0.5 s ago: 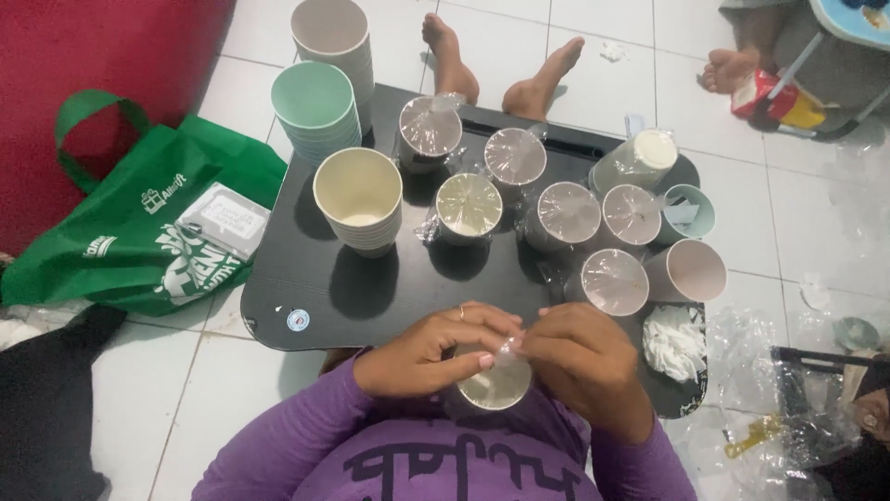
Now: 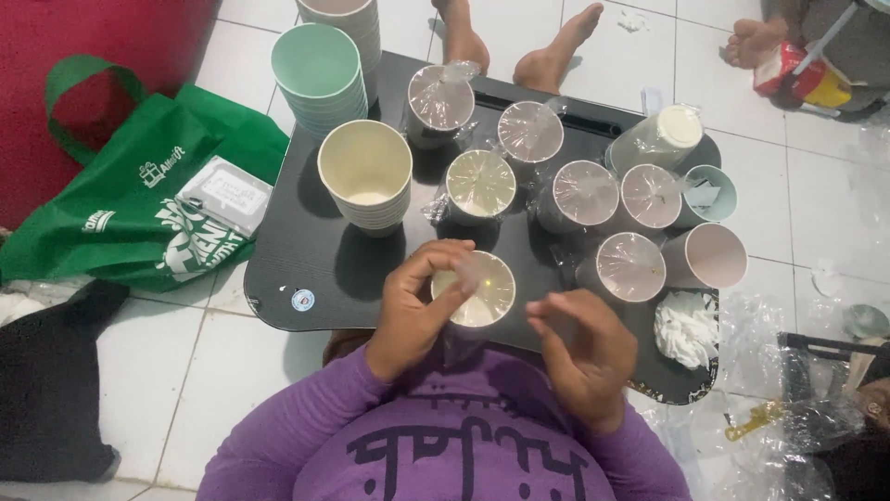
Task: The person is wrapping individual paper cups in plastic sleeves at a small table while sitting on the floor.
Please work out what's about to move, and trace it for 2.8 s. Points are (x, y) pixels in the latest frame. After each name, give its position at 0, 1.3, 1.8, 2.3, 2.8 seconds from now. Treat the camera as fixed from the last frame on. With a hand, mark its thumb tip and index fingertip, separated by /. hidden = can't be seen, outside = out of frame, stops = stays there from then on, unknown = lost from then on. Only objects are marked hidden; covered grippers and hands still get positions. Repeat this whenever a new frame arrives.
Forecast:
left hand: (473, 290)/(467, 275) (492, 301)/(487, 293) (499, 313)/(498, 306) (491, 296)/(492, 290) (486, 292)/(486, 284)
right hand: (538, 328)/(558, 298) (495, 305)/(505, 276) (502, 314)/(498, 302) (507, 296)/(502, 291) (504, 296)/(503, 288)

